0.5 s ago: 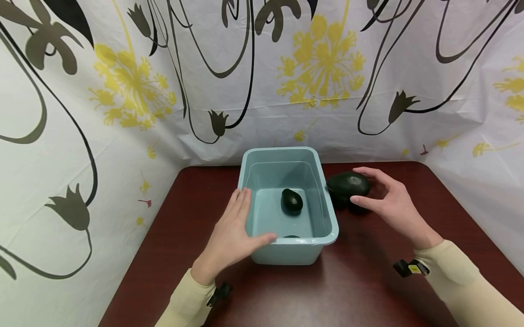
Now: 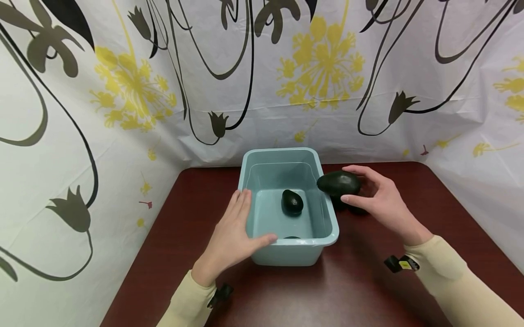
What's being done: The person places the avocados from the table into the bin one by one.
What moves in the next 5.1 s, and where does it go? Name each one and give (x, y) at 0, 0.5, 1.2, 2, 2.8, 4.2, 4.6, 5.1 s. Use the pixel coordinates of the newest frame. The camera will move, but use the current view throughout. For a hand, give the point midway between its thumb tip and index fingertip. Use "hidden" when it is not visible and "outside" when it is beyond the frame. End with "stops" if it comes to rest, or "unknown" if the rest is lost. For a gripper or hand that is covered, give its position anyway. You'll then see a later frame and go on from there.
dark green avocado: (339, 183) (332, 184) (321, 183) (305, 186) (294, 183) (261, 233) stops
right hand: (348, 183) (340, 184) (329, 184) (312, 188) (301, 183) (301, 188) (309, 188) (329, 182)

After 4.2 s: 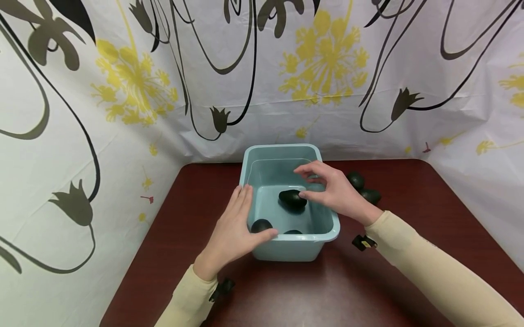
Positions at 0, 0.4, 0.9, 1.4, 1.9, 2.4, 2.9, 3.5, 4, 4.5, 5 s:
right hand: (303, 184) (311, 185) (331, 179) (346, 179) (343, 189) (339, 200) (333, 206) (330, 207) (330, 207) (334, 207) (337, 211)

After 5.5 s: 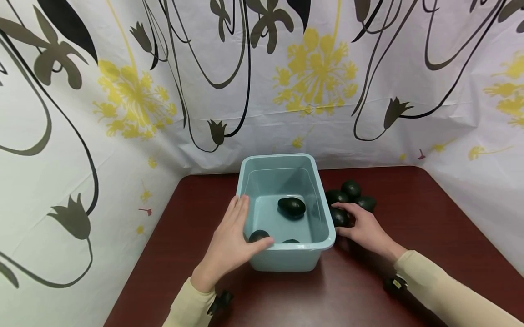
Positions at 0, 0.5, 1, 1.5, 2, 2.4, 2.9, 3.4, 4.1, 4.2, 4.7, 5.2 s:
dark green avocado: (338, 217) (340, 213) (342, 210) (343, 203) (345, 197) (346, 193) (345, 188) (338, 184) (325, 182) (323, 182) (312, 184) (300, 187)
right hand: (337, 216) (345, 212) (350, 209) (351, 203) (355, 196) (356, 193) (356, 187) (350, 184) (337, 182) (335, 182) (326, 185) (314, 188)

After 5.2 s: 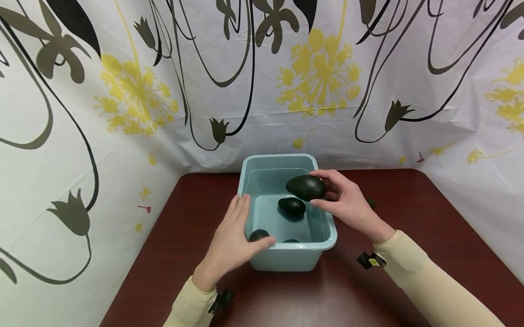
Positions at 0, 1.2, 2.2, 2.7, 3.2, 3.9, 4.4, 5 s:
dark green avocado: (306, 187) (289, 196) (285, 205) (285, 205) (289, 234) stops
right hand: (317, 188) (298, 195) (289, 204) (290, 203) (292, 198) (303, 191) (321, 180) (337, 174)

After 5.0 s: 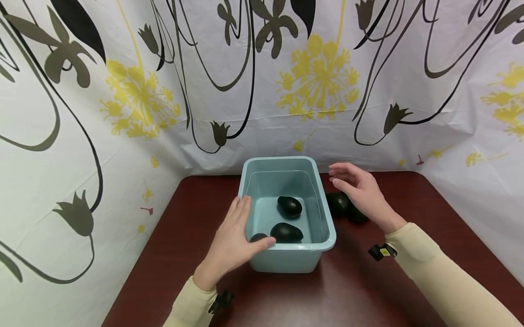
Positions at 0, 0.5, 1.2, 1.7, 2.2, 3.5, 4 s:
dark green avocado: hidden hidden hidden hidden (326, 195) (329, 201) (333, 205)
right hand: (336, 175) (335, 184) (328, 196) (326, 200) (324, 197) (323, 200) (328, 205)

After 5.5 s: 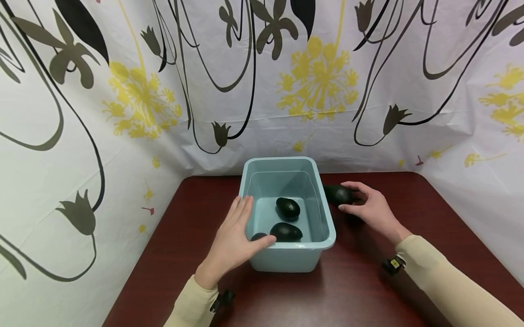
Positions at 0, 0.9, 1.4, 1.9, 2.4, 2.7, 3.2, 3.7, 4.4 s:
dark green avocado: (338, 195) (344, 183) (337, 179) (329, 179) (320, 179) (314, 180) (308, 184) (301, 189) (293, 193)
right hand: (346, 196) (353, 185) (346, 182) (338, 181) (329, 181) (325, 183) (317, 187) (310, 191) (301, 195)

